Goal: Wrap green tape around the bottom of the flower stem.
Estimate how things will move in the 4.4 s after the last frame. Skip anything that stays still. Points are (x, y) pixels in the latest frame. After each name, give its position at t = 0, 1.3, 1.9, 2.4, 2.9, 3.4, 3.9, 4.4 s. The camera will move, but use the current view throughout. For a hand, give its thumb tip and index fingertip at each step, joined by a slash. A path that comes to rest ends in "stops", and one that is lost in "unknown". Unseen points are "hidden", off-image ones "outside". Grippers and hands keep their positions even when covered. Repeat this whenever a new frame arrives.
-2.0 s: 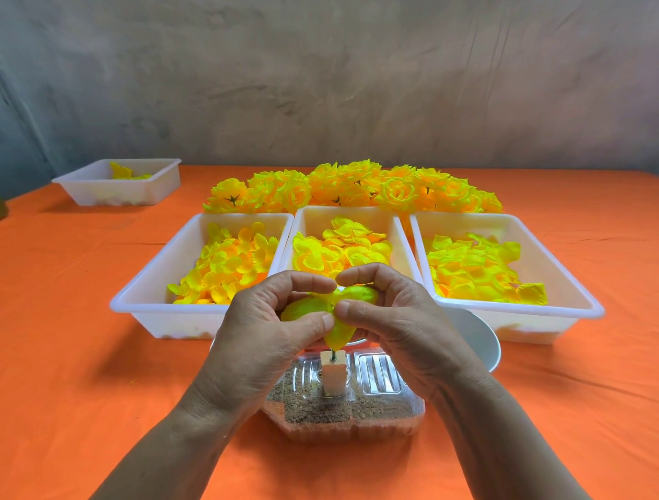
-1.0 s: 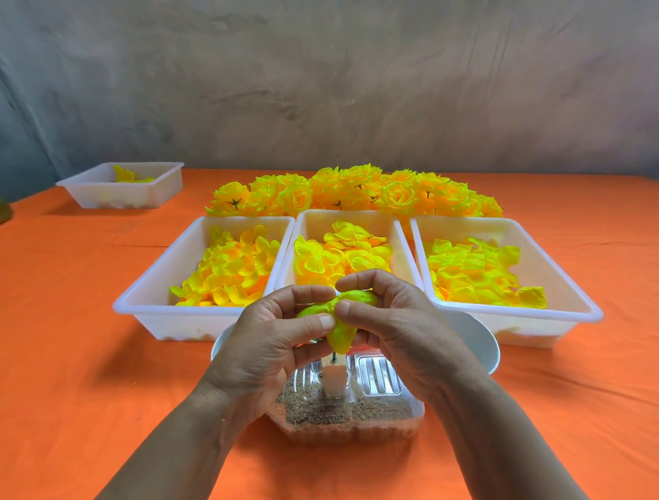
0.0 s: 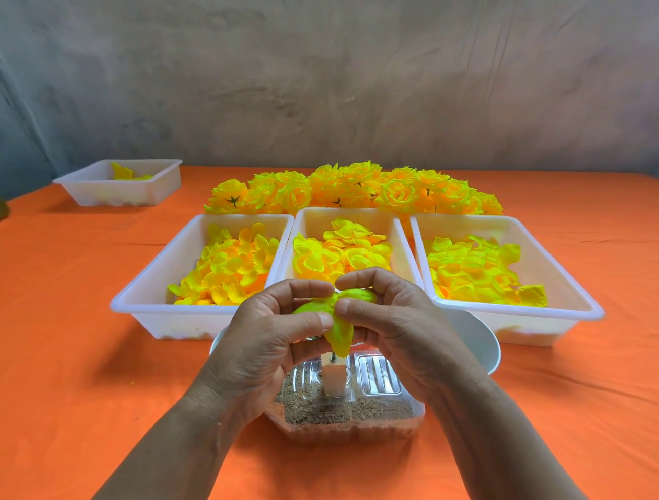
small yellow petal piece: (337, 315) (338, 362) (337, 363) (337, 364) (336, 362) (337, 358) (337, 355) (336, 352)
left hand: (333, 327)/(336, 294) (331, 362)/(341, 344) (335, 364)/(340, 347) (325, 355)/(337, 340) (315, 359)/(328, 315) (374, 367)/(357, 358) (360, 358)/(349, 355) (362, 357)/(354, 345)
right hand: (332, 306)/(333, 287) (334, 339)/(339, 332) (335, 342)/(342, 337) (340, 344)/(341, 339) (365, 330)/(359, 333) (378, 313)/(370, 314) (343, 313)/(349, 316) (347, 315)/(343, 309)

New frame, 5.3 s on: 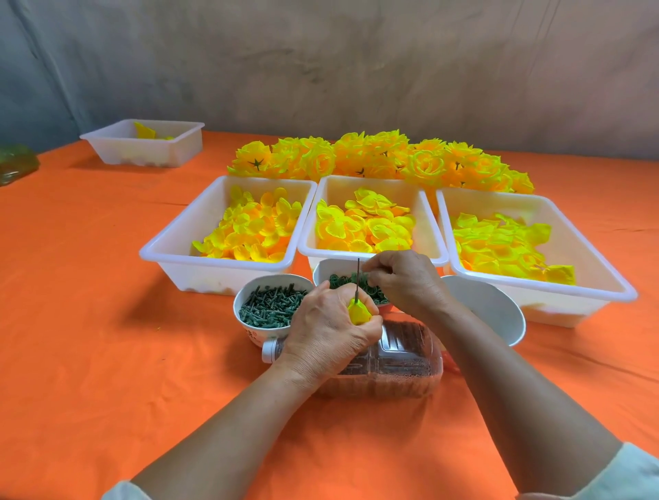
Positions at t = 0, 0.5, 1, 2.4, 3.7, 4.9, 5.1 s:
green plastic ring: hidden hidden hidden (357, 269) (360, 257) (355, 288) (357, 295)
right hand: (374, 271)/(359, 269) (375, 278)/(371, 273) (365, 265)/(360, 260) (357, 265)/(351, 250) (348, 268)/(343, 249) (348, 294)/(343, 283) (357, 311)/(350, 278)

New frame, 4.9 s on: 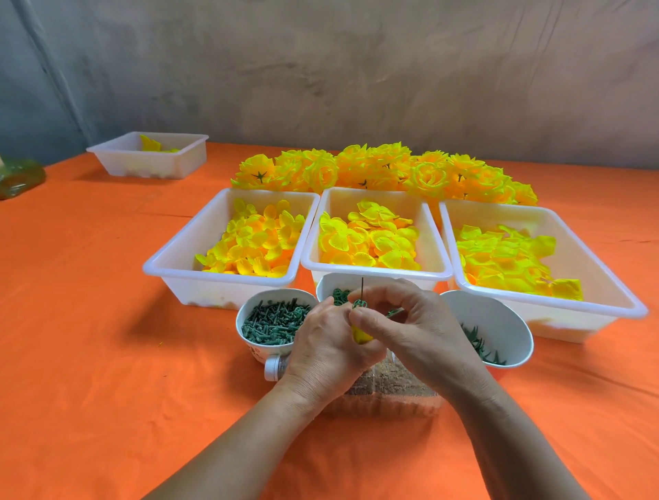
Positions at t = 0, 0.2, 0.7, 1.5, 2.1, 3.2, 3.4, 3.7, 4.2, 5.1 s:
green plastic ring: (359, 306) (361, 313) hidden hidden hidden (364, 322) (364, 322) (364, 322) (365, 325) hidden
small green plastic tube: hidden hidden hidden hidden hidden hidden hidden hidden (345, 294) (364, 316)
left hand: (382, 330)/(369, 327) (384, 336)/(366, 330) (386, 331)/(377, 317) (391, 342)/(374, 323) (281, 298)/(295, 274) (293, 309)/(298, 305) (293, 312)/(300, 305) (283, 297)/(293, 295) (339, 296)/(366, 291) (370, 327)/(368, 322)
right hand: (352, 313)/(347, 301) (361, 329)/(354, 296) (354, 311)/(348, 311) (353, 328)/(350, 321) (355, 324)/(344, 320) (356, 324)/(345, 319) (355, 323)/(346, 318) (354, 323)/(346, 318) (355, 332)/(349, 312) (367, 317)/(370, 328)

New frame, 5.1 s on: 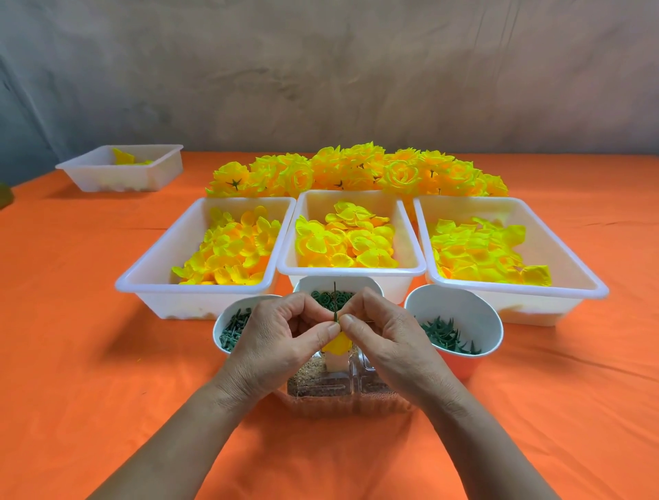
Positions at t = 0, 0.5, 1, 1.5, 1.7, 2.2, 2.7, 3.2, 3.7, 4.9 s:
large yellow four-lobed petal piece: hidden hidden hidden hidden hidden (377, 257) (368, 257) (364, 233) (359, 230) (345, 238)
left hand: (342, 328)/(338, 323) (342, 327)/(331, 325) (362, 322)/(342, 325) (334, 301)/(346, 297) (366, 328)/(356, 313) (366, 334)/(354, 330) (364, 334)/(350, 332) (364, 334)/(350, 333) (373, 352)/(362, 316) (338, 232)/(336, 233)
right hand: (339, 317)/(341, 328) (339, 318)/(341, 330) (358, 305)/(344, 308) (363, 296)/(351, 300) (387, 269)/(377, 273) (398, 231)/(385, 229) (381, 253)/(382, 239) (366, 234)/(372, 213) (361, 230)/(371, 218) (351, 232)/(365, 230)

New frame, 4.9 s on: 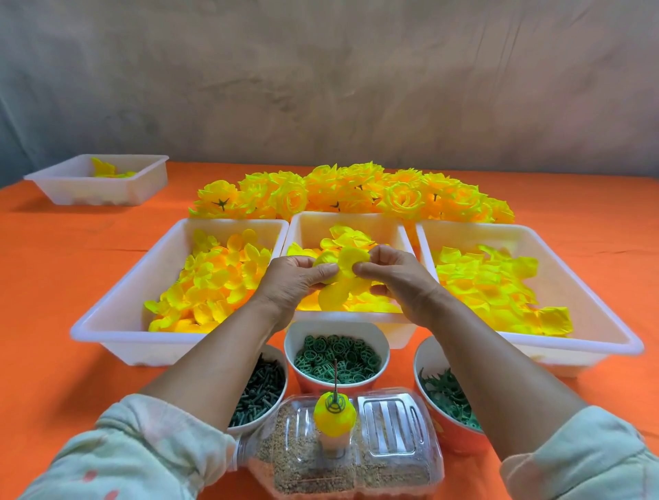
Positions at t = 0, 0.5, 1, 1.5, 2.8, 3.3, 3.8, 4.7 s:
large yellow four-lobed petal piece: (344, 276) (353, 276) (350, 278) (351, 277) (354, 271) (338, 289) (333, 341) (339, 362)
left hand: (337, 269)/(334, 269) (331, 256)/(338, 267) (334, 261)/(336, 271) (332, 258)/(336, 268) (320, 255)/(320, 269) (333, 277)/(328, 252) (329, 348)/(322, 289) (337, 378)/(340, 321)
right hand: (351, 269)/(367, 268) (358, 254)/(355, 267) (358, 256)/(352, 268) (353, 260)/(363, 271) (349, 269)/(350, 249) (330, 278)/(330, 250) (326, 327)/(326, 301) (336, 350)/(331, 320)

